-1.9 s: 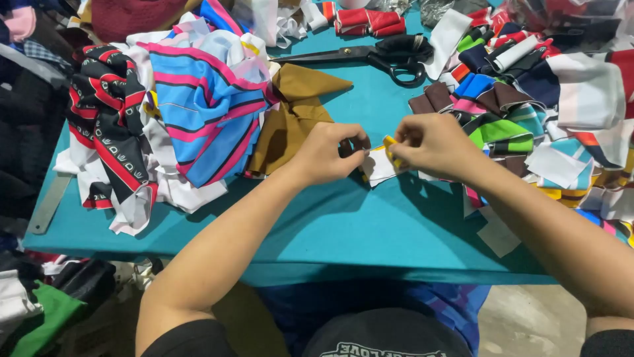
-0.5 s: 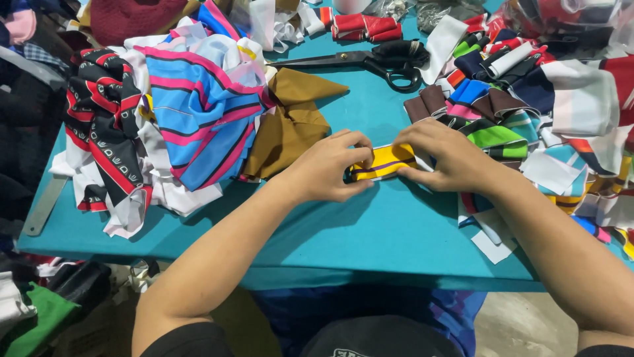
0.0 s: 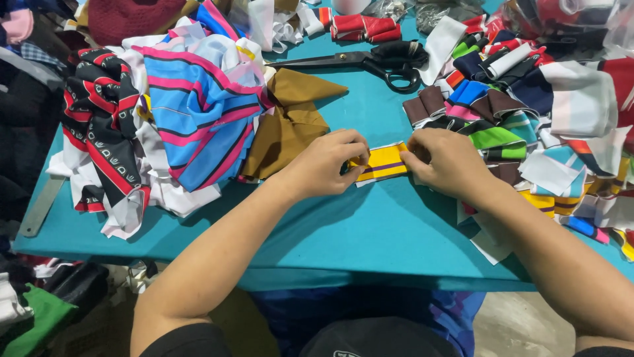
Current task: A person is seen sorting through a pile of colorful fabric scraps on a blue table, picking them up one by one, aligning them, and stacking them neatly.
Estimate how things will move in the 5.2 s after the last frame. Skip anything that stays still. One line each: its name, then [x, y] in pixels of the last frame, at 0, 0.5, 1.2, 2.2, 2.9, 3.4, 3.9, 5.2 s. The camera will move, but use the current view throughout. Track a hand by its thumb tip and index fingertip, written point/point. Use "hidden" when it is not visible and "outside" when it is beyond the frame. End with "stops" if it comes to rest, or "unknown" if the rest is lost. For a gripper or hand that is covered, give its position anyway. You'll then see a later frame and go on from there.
yellow purple-striped fabric bundle: [382, 163] [376, 167] [388, 162] [402, 168] [393, 148] stops
left hand: [360, 170]/[362, 167] [358, 176]/[380, 156] [376, 178]/[381, 180] [405, 164]/[406, 164] [394, 145]/[393, 129] [393, 140]/[392, 133] [387, 142]/[393, 133] [377, 140]/[394, 134]
right hand: [399, 154]/[408, 153] [397, 156]/[394, 152] [406, 132]/[406, 130] [408, 130]/[409, 130] [403, 135]/[403, 143] [400, 138]/[395, 131] [405, 142]/[396, 128] [401, 147]/[394, 126]

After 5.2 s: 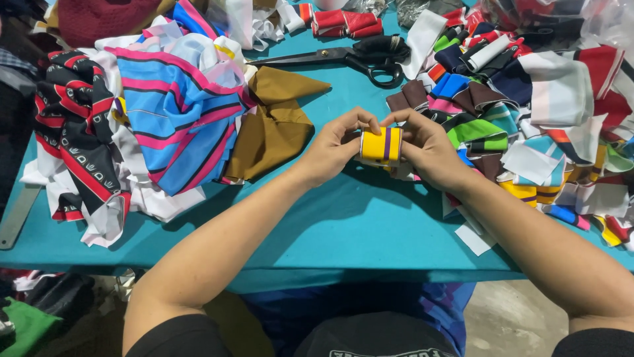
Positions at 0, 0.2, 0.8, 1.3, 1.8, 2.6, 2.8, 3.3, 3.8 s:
yellow purple-striped fabric bundle: [380, 146] [381, 147] [380, 142] [382, 140] [386, 145] [385, 138] [381, 141] [384, 132] [395, 135]
left hand: [362, 137]/[378, 130] [360, 132]/[374, 125] [376, 144]/[377, 137] [376, 140]/[381, 135] [380, 143]/[382, 146] [366, 134]/[375, 125] [366, 124]/[376, 128] [377, 141]/[377, 126] [382, 139]/[389, 129]
right hand: [386, 143]/[378, 122] [392, 138]/[385, 125] [384, 146]/[378, 133] [387, 144]/[382, 131] [386, 140]/[381, 131] [395, 136]/[387, 125] [396, 137]/[382, 130] [385, 139]/[378, 128] [399, 140]/[392, 124]

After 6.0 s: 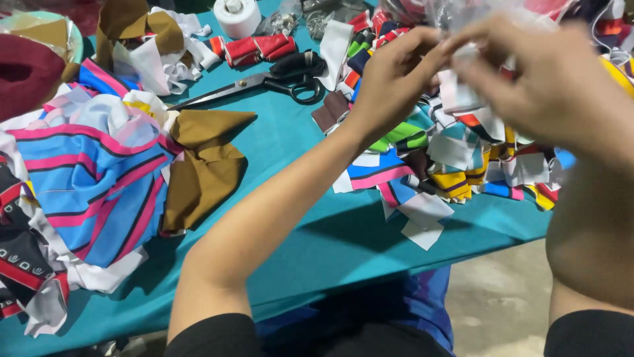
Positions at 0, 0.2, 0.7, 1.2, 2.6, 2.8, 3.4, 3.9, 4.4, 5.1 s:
brown fabric strip with white backing: [399, 96] [399, 96] [396, 97] [373, 120] [310, 168] [309, 168] [316, 165] [310, 163] [297, 156] [276, 164]
long brown and white fabric strip: hidden hidden hidden hidden [265, 233] [264, 236] [274, 220] [350, 134] [310, 134] [310, 134]
green and black fabric strip: [398, 137] [398, 137] [398, 137] [376, 147] [354, 192] stops
left hand: [446, 51]/[454, 49] [396, 95]/[398, 93] [390, 114]/[380, 94] [363, 115]/[360, 112] [291, 153]/[292, 121] [291, 149]/[290, 118] [296, 151]/[296, 140] [267, 134]/[269, 130] [263, 134]/[260, 120] [245, 129]/[237, 116]
right hand: [467, 74]/[461, 46] [469, 132]/[468, 107] [412, 133]/[421, 130] [406, 111]/[380, 91] [304, 153]/[302, 153] [306, 148]/[299, 147] [302, 139]/[311, 137] [406, 39]/[417, 45] [299, 179]/[309, 151] [292, 188]/[290, 163]

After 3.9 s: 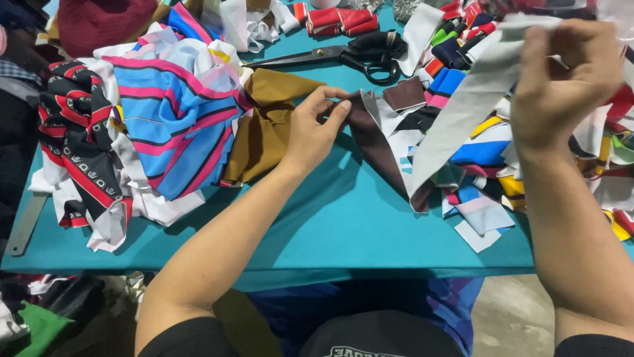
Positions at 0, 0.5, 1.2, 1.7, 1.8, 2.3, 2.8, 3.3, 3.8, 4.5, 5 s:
brown fabric strip with white backing: [374, 144] [367, 133] [341, 137] [356, 137] [351, 135] [358, 130] [349, 130] [398, 142] [366, 126] [381, 135] [358, 116]
long brown and white fabric strip: [466, 109] [453, 95] stops
left hand: [348, 103]/[349, 100] [349, 101]/[351, 86] [329, 94]/[327, 78] [339, 99]/[351, 77] [330, 95]/[340, 72] [358, 116]/[354, 71] [323, 92]/[310, 60] [371, 138]/[390, 109] [343, 107]/[351, 88] [366, 125]/[380, 113] [314, 104]/[336, 82]
right hand: [526, 27]/[536, 35] [366, 155]/[380, 130] [361, 162]/[364, 137] [357, 155]/[354, 154] [362, 155]/[358, 151] [355, 158]/[355, 162] [364, 171]/[351, 164] [397, 109]/[385, 138] [379, 134]/[373, 136] [382, 136]/[375, 133] [370, 137]/[367, 135]

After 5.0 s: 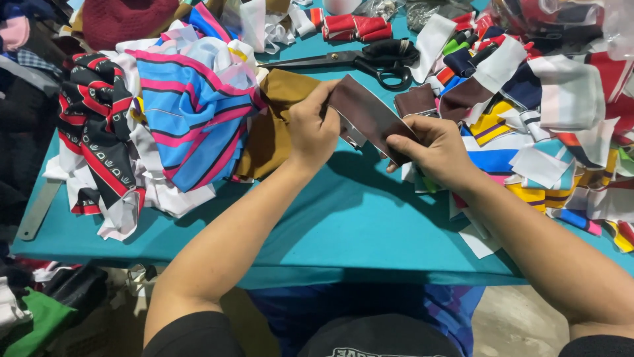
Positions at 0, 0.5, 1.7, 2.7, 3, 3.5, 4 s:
brown fabric strip with white backing: [372, 118] [393, 131] [375, 131] [363, 118] [361, 118] [335, 121] [340, 109]
left hand: [331, 104]/[354, 84] [379, 129]/[368, 140] [349, 113]/[370, 91] [331, 85]/[334, 77] [325, 81]/[328, 70] [308, 81]/[312, 69] [285, 69]/[283, 57]
right hand: [385, 139]/[381, 137] [397, 129]/[386, 124] [390, 132]/[386, 141] [393, 137]/[391, 128] [387, 136]/[389, 134] [348, 139]/[342, 128] [379, 134]/[374, 125]

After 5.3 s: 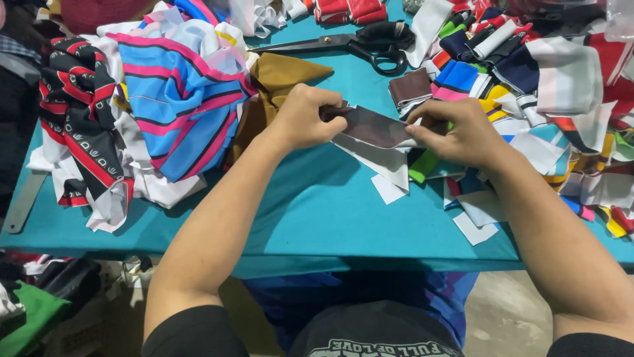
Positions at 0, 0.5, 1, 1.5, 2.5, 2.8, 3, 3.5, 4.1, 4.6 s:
brown fabric strip with white backing: [374, 131] [384, 143] [387, 147] [367, 120] [389, 156] [378, 155] [371, 154] [380, 147] [372, 129] [388, 122]
left hand: [339, 118]/[330, 124] [397, 155]/[393, 122] [384, 144]/[387, 130] [329, 93]/[331, 97] [377, 155]/[381, 142] [367, 134]/[373, 133] [361, 128]/[370, 125] [374, 140]/[372, 137] [346, 119]/[348, 118] [368, 130]/[373, 130]
right hand: [410, 128]/[405, 122] [395, 131]/[392, 126] [389, 114]/[388, 109] [394, 125]/[390, 121] [409, 106]/[407, 110] [392, 144]/[382, 127] [384, 159]/[380, 146] [385, 139]/[385, 131] [391, 133]/[386, 127] [391, 121]/[396, 114]

